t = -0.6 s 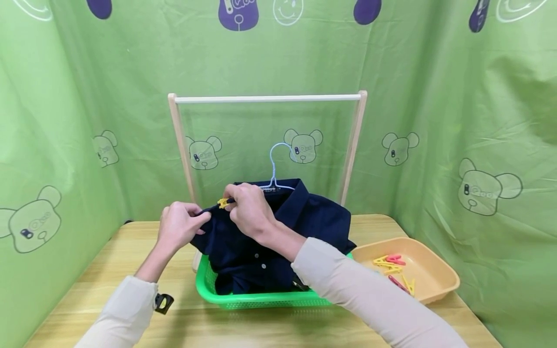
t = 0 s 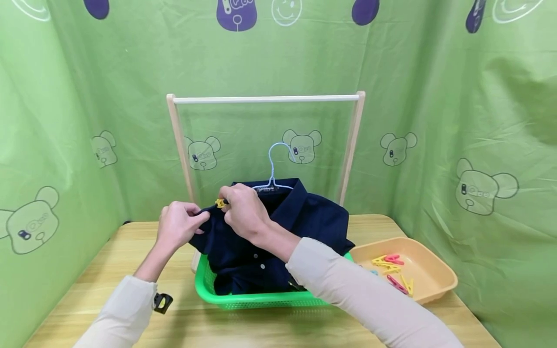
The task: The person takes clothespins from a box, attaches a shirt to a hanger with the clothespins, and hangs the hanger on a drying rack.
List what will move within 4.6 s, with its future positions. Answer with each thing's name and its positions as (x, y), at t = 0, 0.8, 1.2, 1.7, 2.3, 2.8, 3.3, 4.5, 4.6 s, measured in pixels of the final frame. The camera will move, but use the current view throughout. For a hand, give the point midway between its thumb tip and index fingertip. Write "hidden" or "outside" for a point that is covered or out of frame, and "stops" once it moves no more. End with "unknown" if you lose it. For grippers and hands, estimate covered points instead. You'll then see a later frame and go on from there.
navy button-up shirt: (265, 251) (264, 251) (264, 251) (265, 251) (268, 247) (270, 242) stops
right hand: (239, 204) (233, 196) (234, 196) (240, 199) (253, 196) (269, 192) (294, 188) (352, 188) (357, 190)

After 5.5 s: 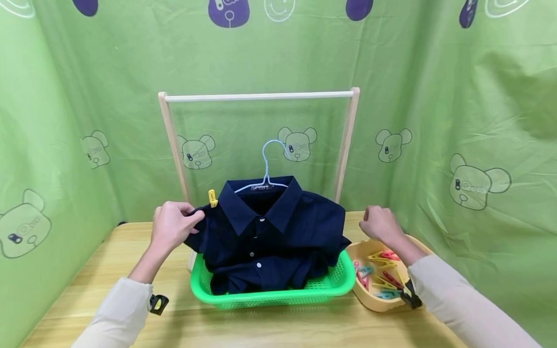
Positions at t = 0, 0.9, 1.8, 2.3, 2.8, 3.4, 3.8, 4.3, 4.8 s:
yellow clothespin: (382, 263) (382, 263) (382, 263) (376, 260) (376, 260) (375, 260) (376, 261) (376, 258) (373, 250)
right hand: (378, 222) (392, 247) (391, 258) (390, 256) (390, 259) (387, 259) (389, 256) (386, 250) (379, 241)

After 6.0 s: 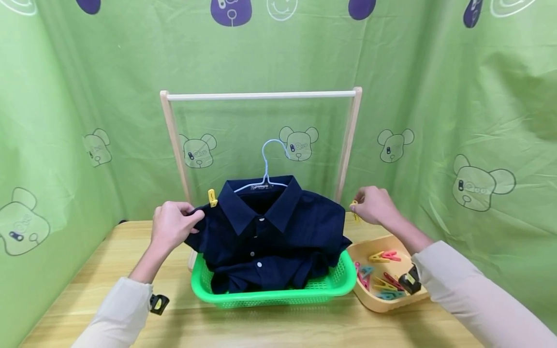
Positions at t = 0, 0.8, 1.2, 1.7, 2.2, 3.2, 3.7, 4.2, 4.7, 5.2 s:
yellow clothespin: (355, 210) (339, 190) (331, 185) (323, 181) (316, 180) (309, 181) (307, 183) stops
right hand: (364, 205) (351, 183) (343, 178) (336, 175) (330, 174) (323, 175) (321, 176) stops

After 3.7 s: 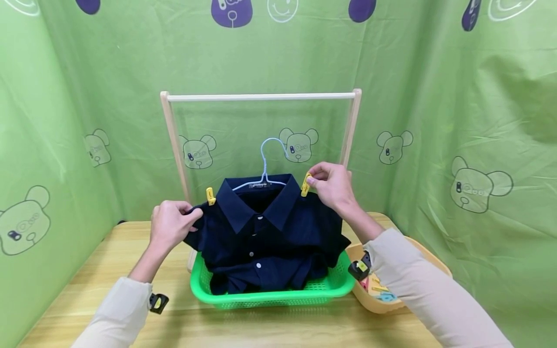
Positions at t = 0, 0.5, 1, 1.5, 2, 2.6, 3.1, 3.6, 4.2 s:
navy button-up shirt: (266, 237) (266, 236) (266, 237) (266, 236) (266, 237) (265, 236) (265, 235) (263, 226) (261, 211)
light blue wire hanger: (265, 173) (265, 172) (264, 173) (264, 173) (264, 173) (263, 172) (264, 169) (263, 153) (264, 120)
yellow clothespin: (211, 195) (211, 196) (211, 196) (211, 197) (210, 196) (209, 195) (210, 191) (206, 175) (206, 142)
yellow clothespin: (306, 184) (305, 187) (305, 186) (304, 185) (304, 185) (304, 185) (304, 182) (302, 167) (304, 136)
left hand: (214, 214) (214, 214) (213, 215) (213, 215) (213, 215) (212, 214) (212, 211) (208, 195) (205, 166)
right hand: (320, 177) (320, 180) (319, 179) (319, 179) (319, 179) (322, 182) (331, 186) (334, 189) (333, 191)

